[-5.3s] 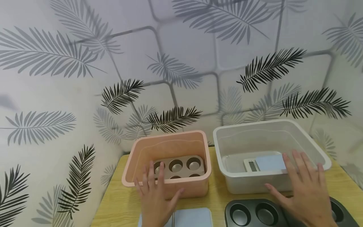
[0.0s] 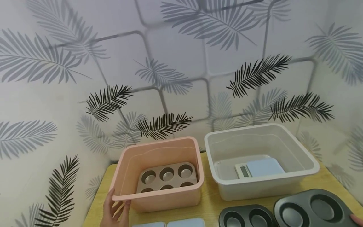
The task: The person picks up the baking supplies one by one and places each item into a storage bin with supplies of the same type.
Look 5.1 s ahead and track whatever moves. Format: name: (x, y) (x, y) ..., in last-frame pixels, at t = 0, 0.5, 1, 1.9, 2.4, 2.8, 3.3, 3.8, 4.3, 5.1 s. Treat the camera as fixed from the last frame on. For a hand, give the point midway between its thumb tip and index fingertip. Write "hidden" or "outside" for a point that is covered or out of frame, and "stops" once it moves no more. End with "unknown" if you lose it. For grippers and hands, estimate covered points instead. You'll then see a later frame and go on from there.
black six-cup muffin pan: hidden hidden (296, 200) (249, 180) (225, 169) (203, 158) (179, 147) (164, 149) (162, 162) (162, 176)

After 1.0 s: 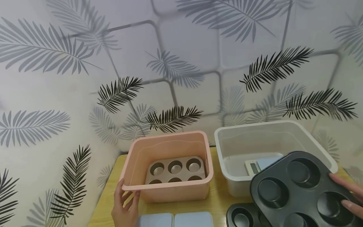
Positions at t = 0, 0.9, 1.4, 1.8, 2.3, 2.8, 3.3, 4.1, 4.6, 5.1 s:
black six-cup muffin pan: (309, 201) (261, 179) (236, 166) (213, 153) (189, 141) (174, 143) (171, 156) (171, 170) (175, 173) (175, 173)
right hand: (324, 183) (257, 146) (230, 132) (210, 123) (187, 115) (170, 118) (164, 133) (163, 149) (164, 144) (171, 145)

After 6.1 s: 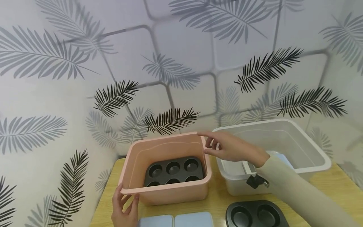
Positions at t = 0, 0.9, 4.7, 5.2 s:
right hand: (200, 141) (236, 171) unknown

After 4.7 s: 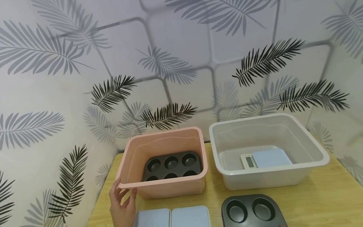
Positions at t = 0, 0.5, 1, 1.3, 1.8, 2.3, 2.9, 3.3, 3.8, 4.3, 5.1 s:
black six-cup muffin pan: (253, 219) (256, 218) (258, 217) (258, 215) (253, 216) (251, 213) (240, 195) (222, 174) (199, 160) (179, 149) (165, 143)

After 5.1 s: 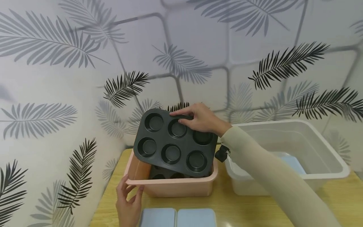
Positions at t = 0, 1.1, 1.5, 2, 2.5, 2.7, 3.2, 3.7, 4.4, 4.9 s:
black six-cup muffin pan: (175, 143) (175, 162) (176, 165) (179, 169) stops
left hand: (140, 175) (140, 175) (140, 175) (140, 175) (140, 175) (138, 176) (147, 185) (151, 190) (153, 202) (157, 205)
right hand: (176, 118) (169, 140) (166, 145) (169, 146) (177, 147) (184, 146) (220, 145) (240, 146) (274, 149) (299, 150)

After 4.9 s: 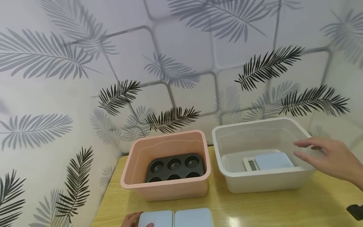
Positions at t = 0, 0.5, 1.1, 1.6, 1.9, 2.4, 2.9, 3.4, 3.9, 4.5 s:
light blue digital kitchen scale: (155, 221) (155, 222) (152, 223) (150, 224) (154, 224) (162, 223) (179, 220) (201, 220) (222, 214) (235, 184)
left hand: (154, 209) (152, 208) (144, 209) (143, 204) (148, 200) (156, 192) (174, 186) (195, 185) (218, 174) (231, 141)
right hand: (285, 146) (296, 151) (296, 153) (295, 152) (294, 153) (295, 152) (295, 151) (296, 150) (297, 150) (303, 150)

